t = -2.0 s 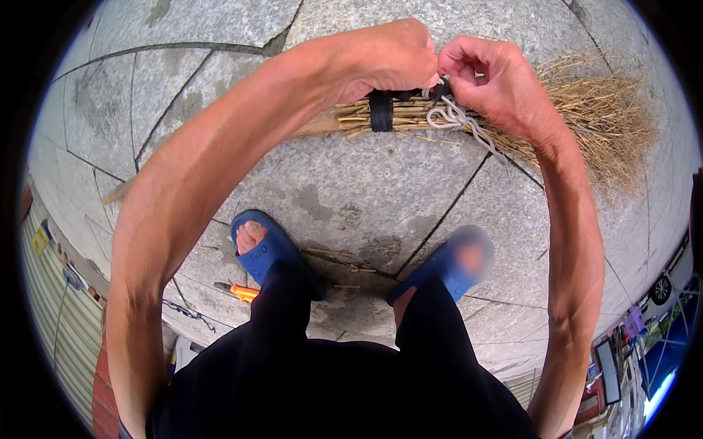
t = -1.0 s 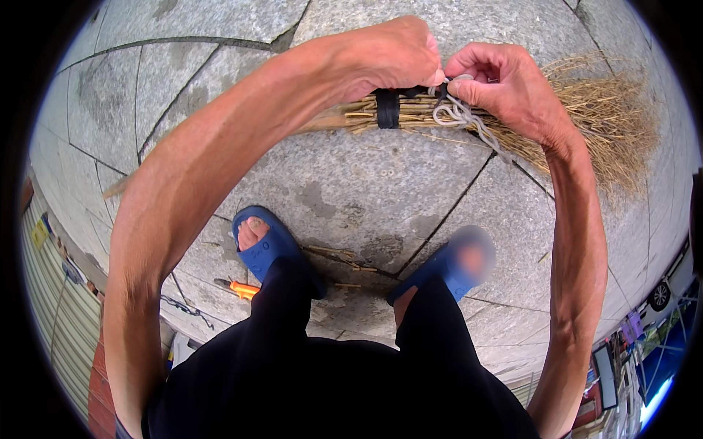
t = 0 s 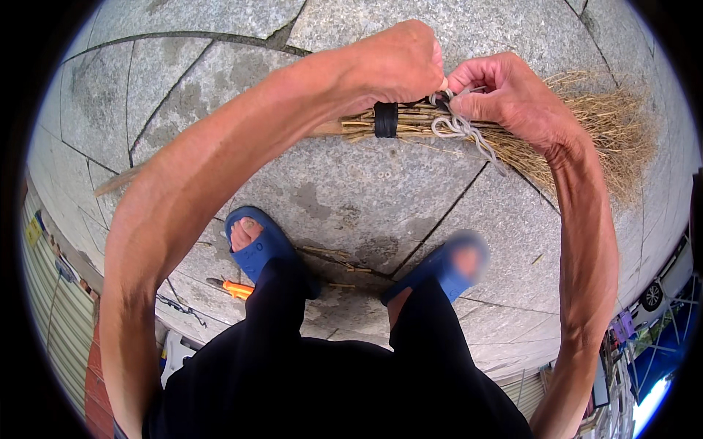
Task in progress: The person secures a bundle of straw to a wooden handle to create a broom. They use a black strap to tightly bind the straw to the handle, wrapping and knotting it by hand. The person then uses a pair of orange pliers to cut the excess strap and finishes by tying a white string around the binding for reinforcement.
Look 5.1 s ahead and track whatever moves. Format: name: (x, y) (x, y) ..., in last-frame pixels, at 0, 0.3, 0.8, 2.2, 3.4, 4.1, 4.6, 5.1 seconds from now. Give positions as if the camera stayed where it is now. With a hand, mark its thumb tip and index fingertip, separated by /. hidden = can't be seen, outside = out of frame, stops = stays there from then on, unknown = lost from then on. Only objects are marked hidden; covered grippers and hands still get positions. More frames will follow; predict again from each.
straw broom with wooden handle: (405, 121) (405, 121) (405, 121) (405, 121) (576, 243) hidden hidden hidden
white string: (458, 123) (457, 120) (457, 122) (459, 124) (584, 144) hidden hidden hidden
left hand: (440, 85)/(431, 93) (439, 87)/(432, 96) (427, 94)/(424, 96) (406, 127)/(401, 128) (153, 403)/(122, 377) unknown
right hand: (456, 109)/(454, 105) (453, 103)/(446, 99) (451, 101)/(446, 101) (453, 86)/(444, 86) (522, 393)/(518, 388) outside unknown

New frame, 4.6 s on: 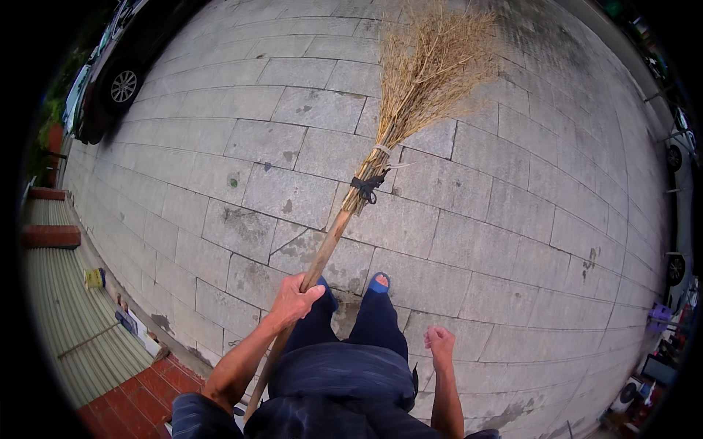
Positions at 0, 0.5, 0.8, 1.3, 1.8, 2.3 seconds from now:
straw broom with wooden handle: (365, 182) (429, 246) (428, 269) (420, 280) (429, 271) (116, 89)
white string: (382, 149) (449, 224) (446, 243) (439, 251) (445, 247) hidden
left hand: (324, 290)/(315, 295) (353, 344)/(346, 342) (362, 366)/(358, 364) (357, 372)/(350, 367) (367, 365)/(361, 361) (224, 201)/(217, 191)
right hand: (429, 327)/(426, 327) (417, 268)/(413, 253) (415, 292)/(408, 274) (410, 301)/(401, 286) (419, 291)/(413, 277) (459, 303)/(456, 298)

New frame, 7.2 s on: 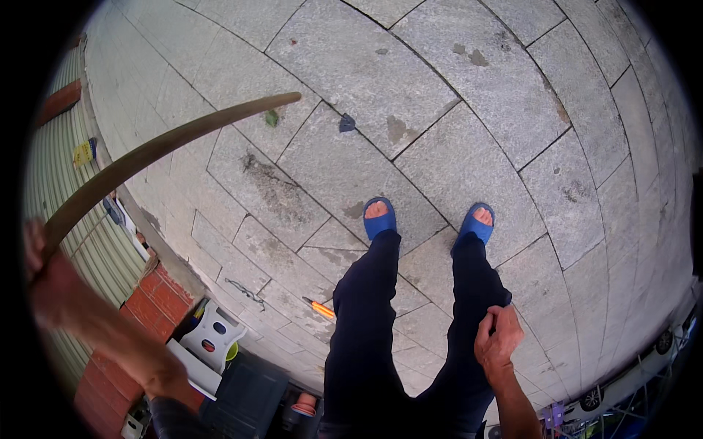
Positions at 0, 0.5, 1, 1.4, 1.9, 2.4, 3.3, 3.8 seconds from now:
straw broom with wooden handle: (121, 170) hidden (430, 165) hidden hidden hidden (673, 294) hidden
right hand: (493, 314)/(492, 311) (488, 322)/(488, 320) (601, 413)/(575, 355) unknown

